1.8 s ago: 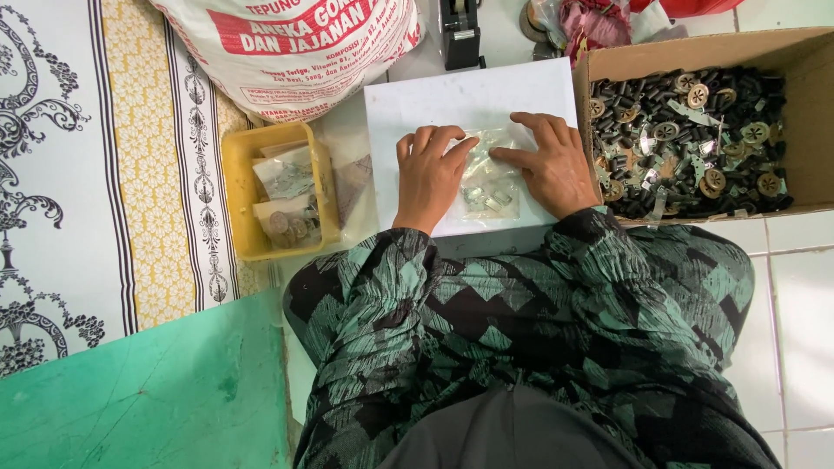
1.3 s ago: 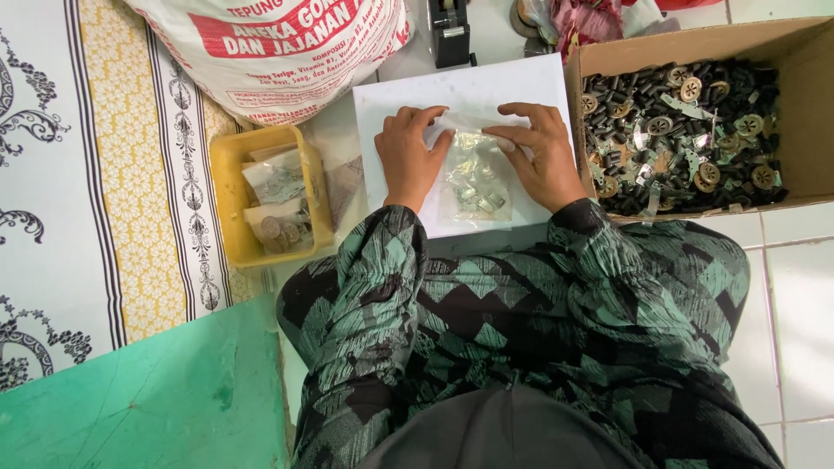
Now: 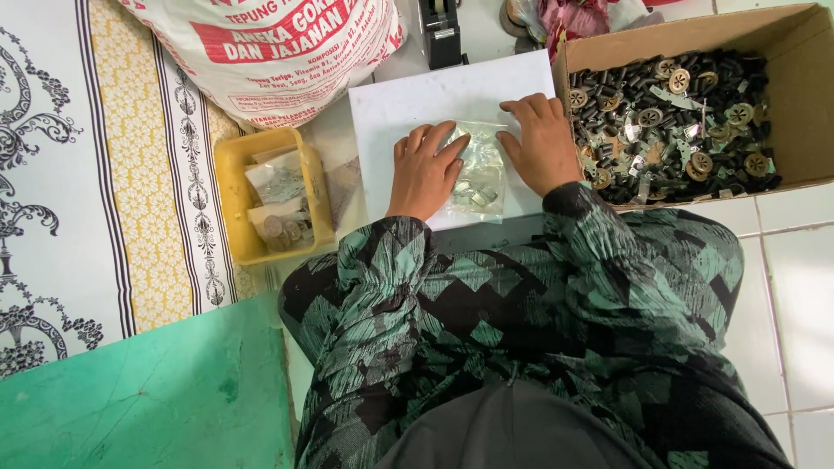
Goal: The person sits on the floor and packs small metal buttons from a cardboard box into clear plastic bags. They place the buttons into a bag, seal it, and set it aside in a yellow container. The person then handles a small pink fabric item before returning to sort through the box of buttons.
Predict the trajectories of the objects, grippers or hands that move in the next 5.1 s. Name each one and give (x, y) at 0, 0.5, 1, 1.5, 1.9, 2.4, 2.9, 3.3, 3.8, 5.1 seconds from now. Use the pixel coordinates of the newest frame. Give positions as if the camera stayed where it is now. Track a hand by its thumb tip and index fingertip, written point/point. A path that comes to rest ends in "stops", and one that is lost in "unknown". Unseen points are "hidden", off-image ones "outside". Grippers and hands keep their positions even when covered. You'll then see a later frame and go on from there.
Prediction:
small clear plastic bag of metal parts: (477, 172) (481, 170) (475, 166) (476, 169) (481, 166) (474, 160) (476, 158) (466, 150) (470, 157) (469, 160)
left hand: (458, 159)/(468, 139) (459, 158)/(462, 142) (452, 141)/(442, 118) (443, 133)/(449, 131) (447, 141)/(454, 143) (459, 139)/(457, 133) (456, 146)/(465, 135) (479, 181)/(467, 137) (482, 191)/(466, 148) (477, 197)/(462, 150)
right hand: (504, 134)/(506, 108) (492, 126)/(492, 104) (495, 131)/(495, 125) (506, 127)/(497, 132) (514, 134)/(497, 135) (491, 135)/(496, 125) (495, 128)/(488, 124) (474, 158)/(467, 126) (478, 67)/(480, 51) (445, 49)/(458, 40)

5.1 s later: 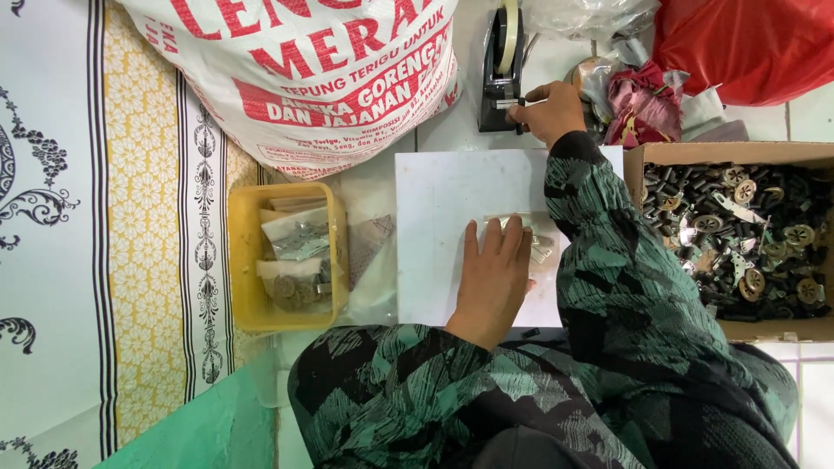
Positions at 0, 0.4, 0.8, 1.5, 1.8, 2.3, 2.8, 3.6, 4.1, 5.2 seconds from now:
small clear plastic bag of metal parts: (528, 240) (524, 237) (527, 243) (531, 237) (532, 233) (530, 233) (530, 235) (512, 298) (546, 308) (544, 261)
left hand: (530, 279)/(524, 230) (528, 277)/(523, 227) (529, 283)/(526, 231) (531, 272)/(524, 231) (529, 270)/(525, 232) (528, 268)/(525, 230) (539, 274)/(536, 220) (506, 282)/(495, 259) (546, 339)/(537, 288) (510, 268)/(503, 255)
right hand: (513, 108)/(528, 100) (507, 112)/(520, 123) (513, 133)/(531, 114) (549, 231)/(546, 225) (545, 230)/(545, 228) (545, 230)/(550, 229) (542, 256)/(542, 221) (509, 347)/(519, 332) (595, 295)/(595, 274) (558, 266)/(568, 254)

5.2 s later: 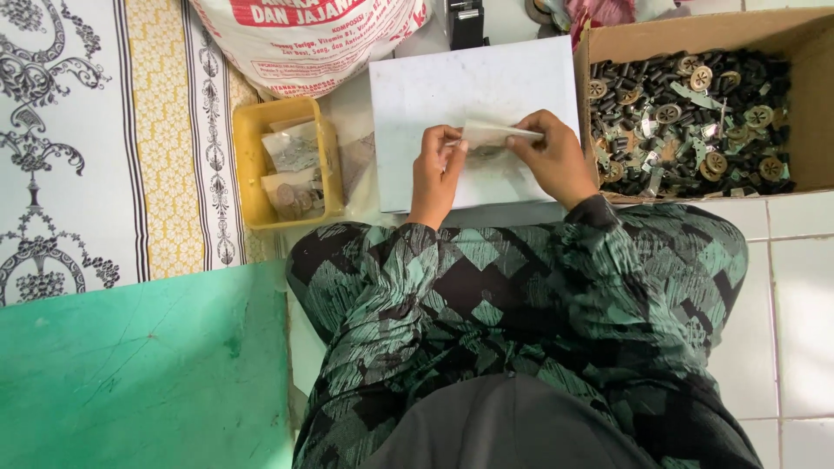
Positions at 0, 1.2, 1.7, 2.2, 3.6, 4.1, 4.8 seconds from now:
small clear plastic bag of metal parts: (495, 138) (291, 172) (282, 192) stops
pink and red cloth: (599, 12) (599, 12) (599, 12) (599, 12) (593, 13) outside (463, 276)
left hand: (463, 142)/(458, 133) (290, 190)/(272, 163) (324, 179)/(321, 164) (541, 198)/(536, 147) outside/(578, 12) outside (448, 297)/(439, 257)
right hand: (509, 144)/(518, 133) (340, 204)/(334, 175) (427, 203)/(412, 184) (552, 170)/(486, 167) (669, 102)/(666, 91) (664, 111)/(653, 96) (485, 386)/(462, 305)

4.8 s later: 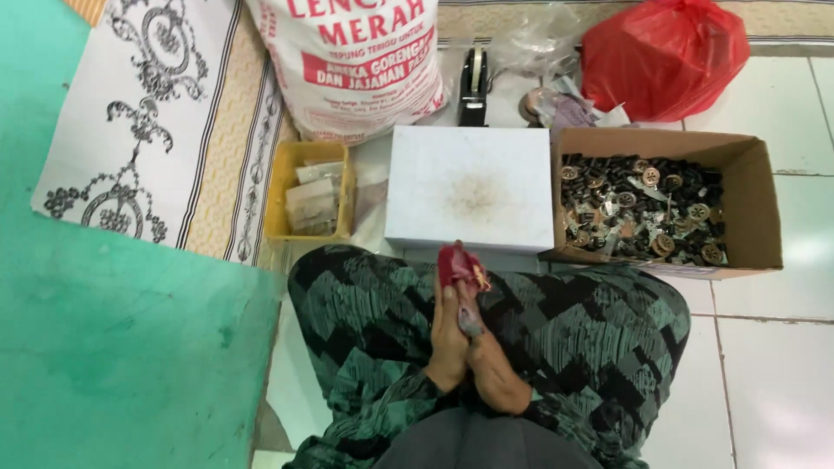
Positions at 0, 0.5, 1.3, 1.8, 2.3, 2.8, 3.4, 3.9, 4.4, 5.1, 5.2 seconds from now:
pink and red cloth: (461, 278) (465, 305) (504, 309) (484, 327) (510, 315) (467, 270) (492, 302) (479, 275) (453, 279) (455, 291) (454, 293)
left hand: (448, 289)/(442, 265) (452, 304)/(472, 278) (504, 339)/(514, 304) (473, 293)/(501, 267) (511, 298)/(537, 300) (463, 275)/(478, 245) (467, 272)/(500, 277) (497, 288)/(494, 258) (434, 264)/(455, 288) (459, 289)/(476, 299) (454, 289)/(474, 296)
right hand: (473, 344)/(460, 288) (475, 359)/(465, 325) (551, 320)/(546, 264) (497, 332)/(502, 327) (598, 316)/(576, 282) (484, 345)/(487, 280) (519, 347)/(521, 301) (582, 347)/(515, 272) (483, 348)/(485, 290) (482, 324)/(487, 337) (483, 325)/(489, 340)

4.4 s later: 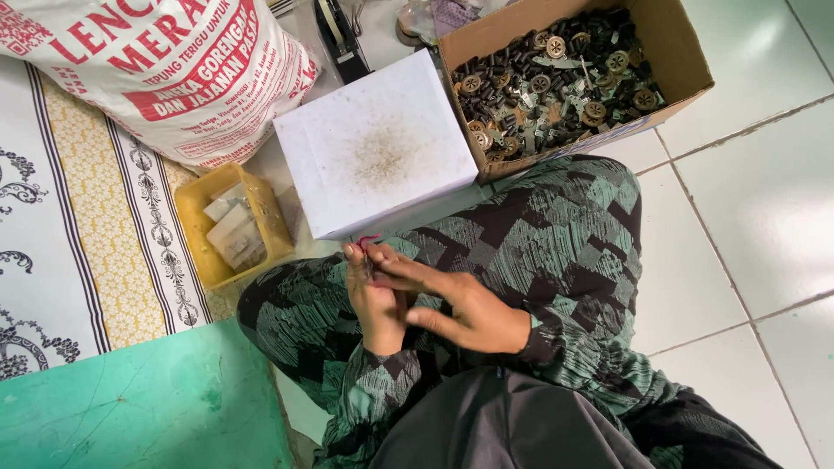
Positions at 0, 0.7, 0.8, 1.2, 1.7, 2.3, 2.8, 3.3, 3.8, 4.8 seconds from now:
pink and red cloth: (370, 254) (385, 262) (386, 263) (425, 269) (505, 206) (464, 224) (491, 219) (425, 273) (435, 265) (443, 268)
left hand: (341, 250)/(376, 263) (384, 261)/(404, 261) (380, 262)/(402, 260) (368, 265)/(444, 265) (382, 293)/(466, 235) (503, 314)/(485, 244) (506, 301)/(495, 251) (413, 255)/(428, 264) (420, 259)/(431, 275) (432, 267)/(424, 271)
right hand: (404, 319)/(384, 260) (408, 289)/(421, 298) (412, 289)/(425, 300) (413, 308)/(388, 257) (518, 169)/(496, 190) (470, 214)/(450, 209) (526, 169)/(492, 189) (438, 257)/(427, 253) (429, 278)/(434, 256) (432, 255)/(430, 264)

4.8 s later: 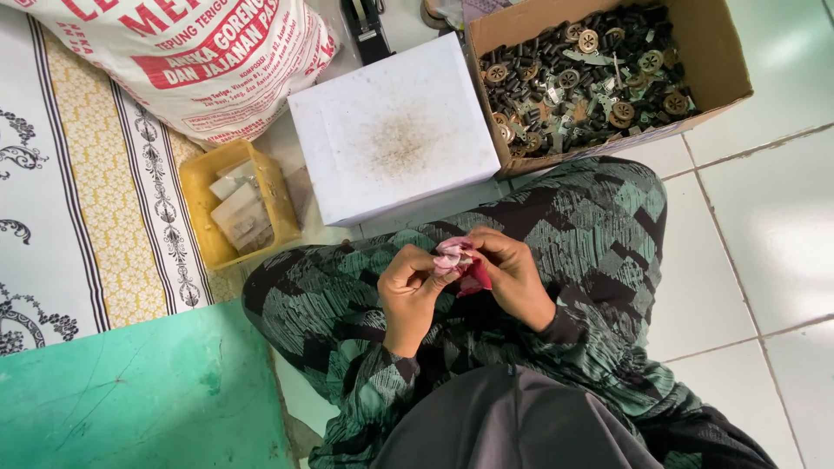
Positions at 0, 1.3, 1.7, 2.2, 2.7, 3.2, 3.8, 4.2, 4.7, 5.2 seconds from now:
pink and red cloth: (461, 263) (480, 191) (558, 31) outside outside stops
left hand: (456, 263)/(447, 266) (412, 169)/(425, 170) (400, 140)/(396, 135) outside outside (506, 129)/(519, 112) (504, 52)/(524, 41) (496, 45)/(514, 27) (485, 53)/(508, 34) (484, 59)/(508, 40)
right hand: (458, 250)/(455, 260) (492, 167)/(489, 157) (570, 12)/outside outside outside (559, 144)/(576, 96) (509, 147)/(494, 113) (553, 101)/(573, 98) (499, 128)/(490, 95) (585, 43)/(598, 5)

